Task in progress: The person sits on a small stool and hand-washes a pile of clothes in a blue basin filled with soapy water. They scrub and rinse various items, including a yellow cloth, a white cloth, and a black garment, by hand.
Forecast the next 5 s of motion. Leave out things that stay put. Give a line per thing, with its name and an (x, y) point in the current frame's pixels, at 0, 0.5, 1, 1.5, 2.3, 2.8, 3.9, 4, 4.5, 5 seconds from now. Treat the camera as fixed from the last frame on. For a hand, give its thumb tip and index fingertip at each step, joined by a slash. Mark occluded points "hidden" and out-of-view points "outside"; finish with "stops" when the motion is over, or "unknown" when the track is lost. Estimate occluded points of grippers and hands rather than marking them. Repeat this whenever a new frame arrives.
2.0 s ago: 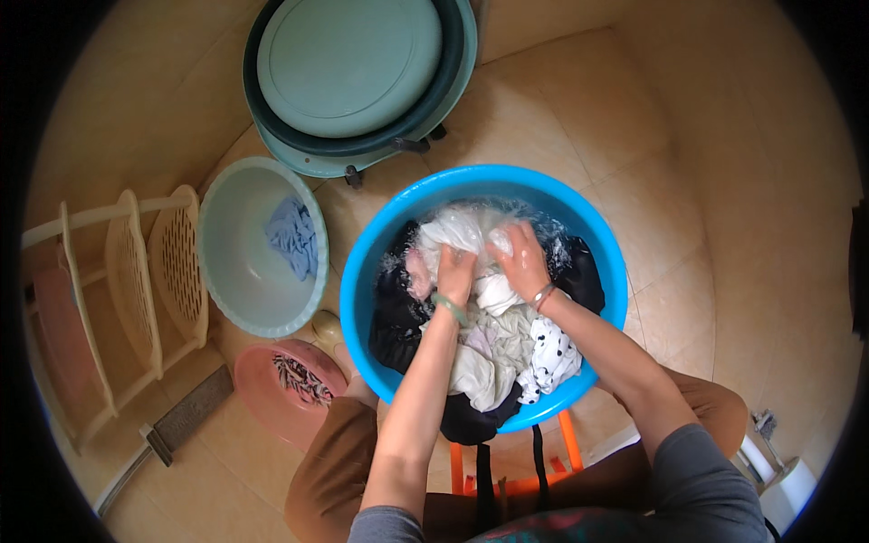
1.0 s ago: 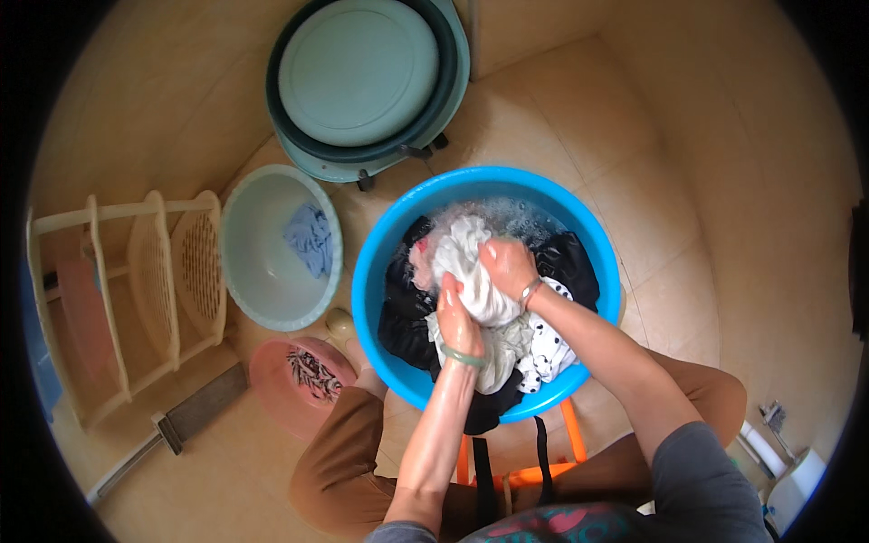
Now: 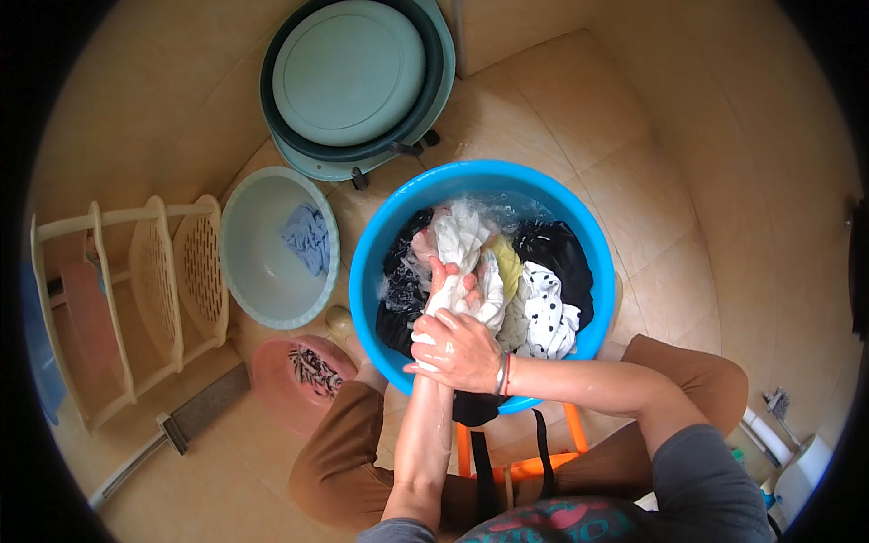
white and yellow garment: (468, 271) (469, 288) (443, 304) (452, 248) (440, 257) (441, 275) (454, 258) (446, 267) (436, 259) (454, 248)
left hand: (429, 262)/(448, 267) (437, 300)/(448, 282) (463, 349)/(443, 322) (411, 266)/(390, 263) (427, 239)/(457, 230) (428, 264)/(455, 257) (449, 241)/(457, 229) (449, 256)/(454, 241) (418, 264)/(434, 280) (432, 245)/(436, 234)
right hand: (414, 364)/(428, 351) (476, 256)/(489, 255) (476, 296)/(447, 275) (503, 246)/(512, 198) (461, 295)/(443, 292) (409, 349)/(415, 337) (464, 315)/(446, 307) (454, 351)/(437, 342) (435, 313)/(442, 312) (491, 233)/(506, 214)

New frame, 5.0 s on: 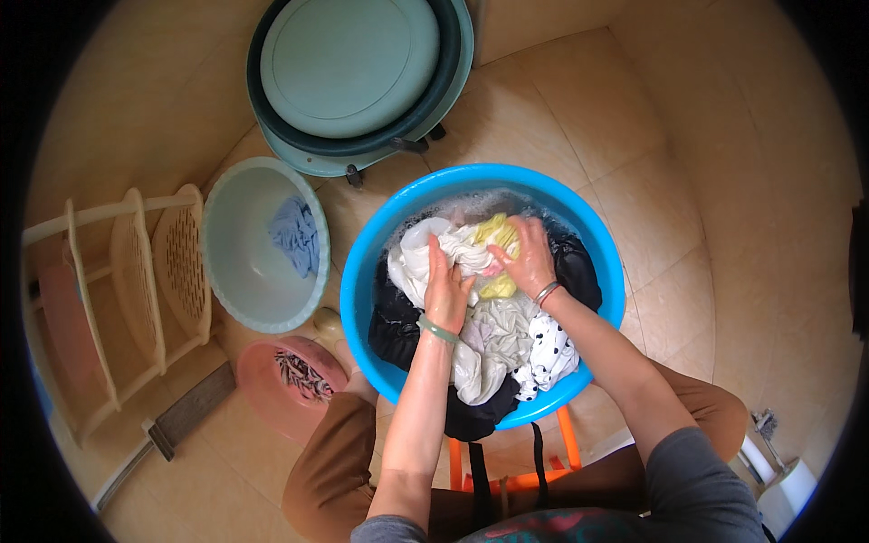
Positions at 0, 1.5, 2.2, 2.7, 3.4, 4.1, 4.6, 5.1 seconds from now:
white and yellow garment: (459, 254) (465, 256) (460, 276) (443, 269) (445, 252) (463, 294) (467, 290) (480, 267)
left hand: (437, 251)/(440, 236) (428, 261)/(445, 244) (459, 260)/(474, 255) (430, 268)/(444, 291) (466, 239)/(467, 229) (444, 278)/(463, 278) (545, 325)/(544, 330) (467, 265)/(463, 248)
right hand: (501, 240)/(518, 220) (511, 225)/(521, 223) (451, 371)/(446, 364) (445, 325)/(448, 320) (503, 231)/(505, 228) (426, 379)/(432, 374) (509, 262)/(496, 280) (509, 262)/(501, 247)

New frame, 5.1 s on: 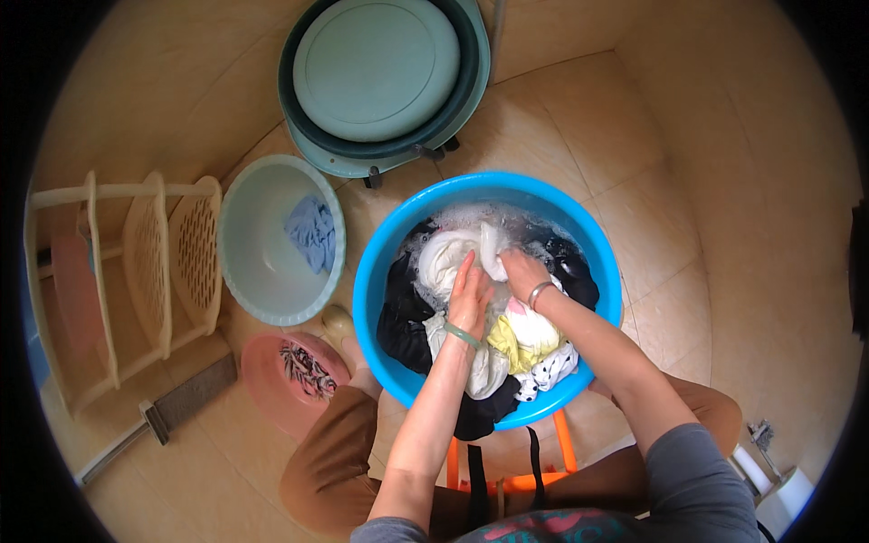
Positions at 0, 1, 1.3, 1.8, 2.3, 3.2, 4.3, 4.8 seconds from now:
white and yellow garment: (486, 271) (489, 277) (498, 272) (482, 286) (494, 287) (508, 292) (497, 295) (493, 293)
left hand: (474, 267)/(471, 252) (459, 283)/(464, 268) (441, 267)/(454, 255) (464, 247)/(460, 231) (445, 274)/(465, 271) (484, 288)/(478, 260) (463, 265)/(480, 261) (448, 269)/(466, 277)
right hand: (513, 269)/(506, 254) (444, 314)/(452, 310) (508, 236)/(518, 236) (493, 272)/(489, 264) (435, 328)/(443, 319) (528, 295)/(518, 272) (445, 364)/(440, 345) (477, 261)/(483, 267)

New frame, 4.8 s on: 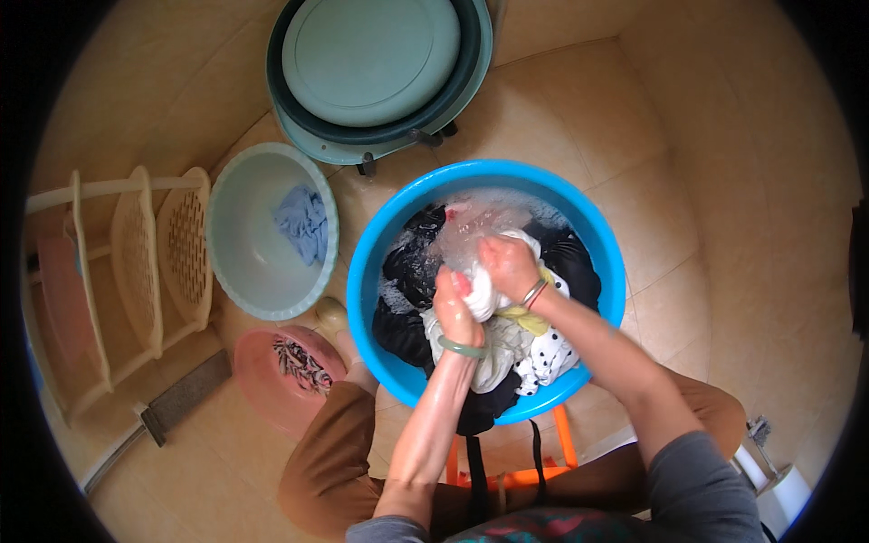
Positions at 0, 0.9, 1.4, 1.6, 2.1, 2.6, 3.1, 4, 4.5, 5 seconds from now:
white and yellow garment: (489, 288) (493, 284) (508, 275) (491, 279) (495, 279) (501, 285) (491, 285) (494, 281) (506, 277) (482, 266)
left hand: (441, 263)/(460, 271) (443, 251)/(458, 245) (440, 261)/(459, 280) (450, 257)/(472, 263) (449, 246)/(442, 240) (453, 251)/(473, 260) (449, 257)/(461, 273) (451, 241)/(463, 237) (440, 258)/(460, 263) (442, 252)/(443, 243)
right hand: (471, 255)/(478, 260) (466, 354)/(463, 351) (456, 296)/(464, 298) (497, 238)/(501, 243) (495, 232)/(505, 221) (444, 360)/(451, 348) (475, 261)/(477, 266) (465, 330)/(465, 318) (436, 313)/(448, 314) (496, 236)/(505, 230)

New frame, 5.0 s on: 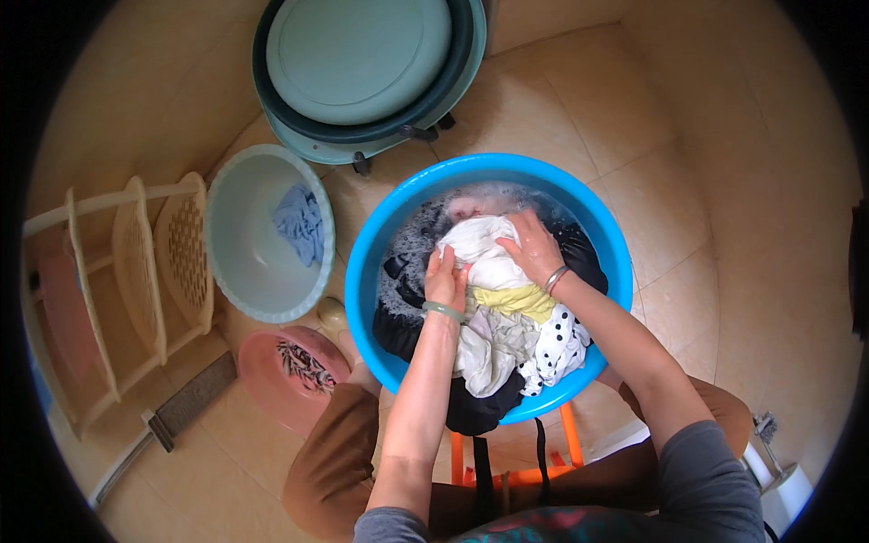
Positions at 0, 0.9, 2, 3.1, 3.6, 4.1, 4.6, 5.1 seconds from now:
white and yellow garment: (489, 261) (512, 285) (450, 270) (479, 231) (486, 240) (492, 231) (508, 324) (511, 325)
left hand: (448, 246)/(449, 236) (434, 257)/(453, 283) (414, 315)/(398, 266) (482, 259)/(483, 227) (486, 253)/(465, 223) (474, 240)/(454, 223) (455, 290)/(464, 273) (460, 317)/(509, 291)
right hand: (503, 230)/(513, 223) (429, 345)/(443, 344) (507, 258)/(512, 242) (490, 259)/(493, 228) (505, 233)/(513, 221) (519, 242)/(516, 223) (547, 360)/(577, 330) (542, 399)/(565, 389)

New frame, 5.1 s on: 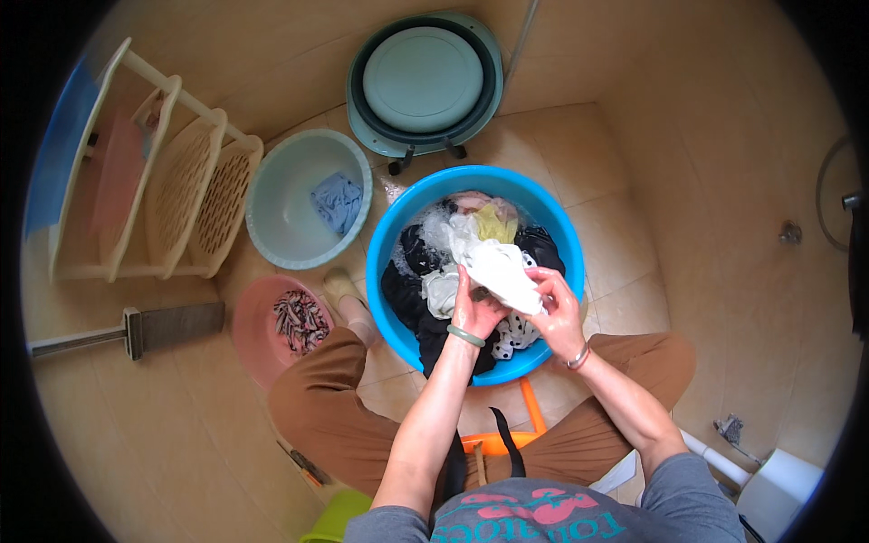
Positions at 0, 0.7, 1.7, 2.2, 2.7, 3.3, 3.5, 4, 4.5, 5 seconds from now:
white and yellow garment: (494, 265) (523, 284) (520, 292) (518, 275) (505, 276) (480, 277) (513, 287) (518, 298) (546, 282) (523, 232)
left hand: (457, 264)/(491, 262) (484, 288)/(497, 281) (479, 296)/(516, 287) (550, 318)/(481, 261) (520, 289)/(481, 261) (451, 270)/(499, 261) (478, 286)/(540, 284) (496, 294)/(518, 285) (465, 279)/(514, 292) (480, 223)/(462, 211)
right hand: (518, 309)/(535, 298) (569, 281)/(576, 264) (558, 241)/(510, 240) (505, 238)/(503, 229) (506, 214)/(505, 208) (536, 238)/(511, 231) (582, 207)/(533, 187) (567, 240)/(530, 225) (546, 292)/(559, 269) (579, 210)/(572, 199)

